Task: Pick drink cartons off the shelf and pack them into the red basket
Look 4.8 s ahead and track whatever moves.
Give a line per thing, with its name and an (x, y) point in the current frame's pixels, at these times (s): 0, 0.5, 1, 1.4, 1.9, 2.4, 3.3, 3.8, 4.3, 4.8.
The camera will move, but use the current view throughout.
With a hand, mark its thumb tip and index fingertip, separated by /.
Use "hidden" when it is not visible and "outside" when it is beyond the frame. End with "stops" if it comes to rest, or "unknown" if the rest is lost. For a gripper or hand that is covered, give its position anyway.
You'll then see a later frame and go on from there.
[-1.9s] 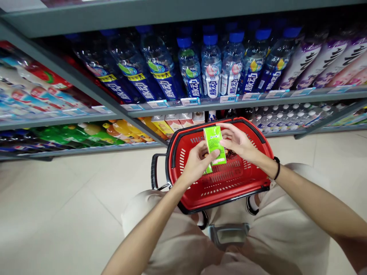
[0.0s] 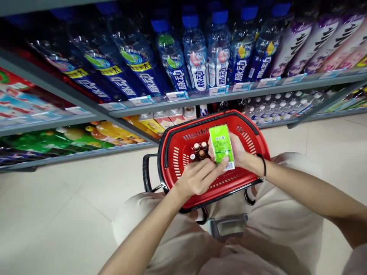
green grapefruit drink carton: (222, 147) (218, 134) (209, 133) (209, 135) (206, 142) (211, 150) (212, 161) (210, 161) stops
left hand: (218, 168)/(233, 159) (211, 155)/(213, 143) (205, 150)/(200, 146) (211, 152)/(199, 135) (201, 150)/(197, 135) (199, 161)/(195, 153) (180, 167)/(174, 164) (181, 165)/(177, 160) (187, 161)/(187, 158) (187, 160)/(188, 156)
right hand: (216, 124)/(204, 136) (222, 121)/(206, 128) (218, 124)/(204, 125) (213, 134)/(206, 123) (211, 149)/(198, 126) (214, 159)/(207, 147) (211, 166)/(210, 160) unknown

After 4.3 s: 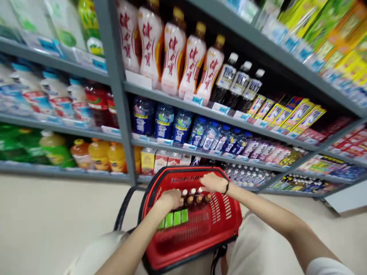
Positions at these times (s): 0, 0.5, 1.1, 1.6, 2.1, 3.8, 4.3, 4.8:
yellow drink carton: hidden outside outside (325, 38) (209, 182) (216, 187) (219, 188) (214, 189)
right hand: (200, 186)/(203, 184) (300, 16)/(311, 13) outside (317, 49)/(300, 57) (211, 176)/(201, 182) (216, 177)/(210, 183) unknown

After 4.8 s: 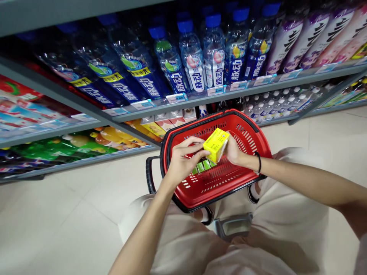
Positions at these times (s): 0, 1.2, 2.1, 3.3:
yellow drink carton: (216, 145) (219, 143) (213, 147) (208, 149)
left hand: (211, 152)/(213, 149) (213, 153)/(208, 152) (215, 154)/(204, 157) (208, 164)/(202, 153)
right hand: (220, 127)/(215, 138) (224, 125)/(212, 134) (215, 127)/(202, 137) (208, 163)/(199, 145)

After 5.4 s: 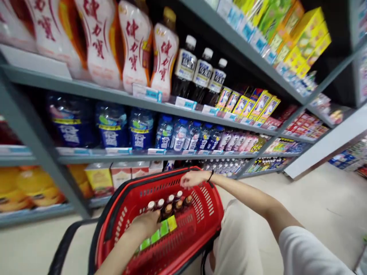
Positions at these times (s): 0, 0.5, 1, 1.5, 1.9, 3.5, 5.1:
yellow drink carton: hidden (252, 5) (247, 4) outside (195, 169) (190, 202) (186, 207)
right hand: (181, 180)/(183, 177) (264, 16)/(260, 17) (240, 12)/(251, 18) outside (198, 163)/(195, 159) (193, 188)/(178, 198) unknown

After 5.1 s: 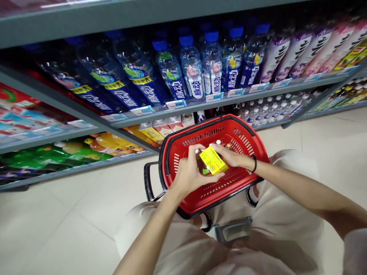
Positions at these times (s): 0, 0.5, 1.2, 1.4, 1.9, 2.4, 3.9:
yellow drink carton: (213, 160) (213, 153) (209, 148) (210, 149) (203, 151) (207, 153) (209, 159)
left hand: (222, 173)/(204, 152) (212, 164)/(208, 142) (199, 156)/(206, 144) (200, 157)/(207, 145) (203, 150)/(201, 149) (202, 150)/(195, 145) (209, 169)/(204, 147)

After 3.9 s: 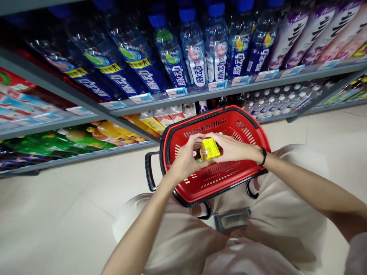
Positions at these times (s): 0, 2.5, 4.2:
yellow drink carton: (210, 150) (213, 161) (213, 161)
left hand: (210, 160)/(205, 137) (199, 166)/(199, 161) unknown
right hand: (213, 160)/(203, 141) (218, 119)/(220, 121) unknown

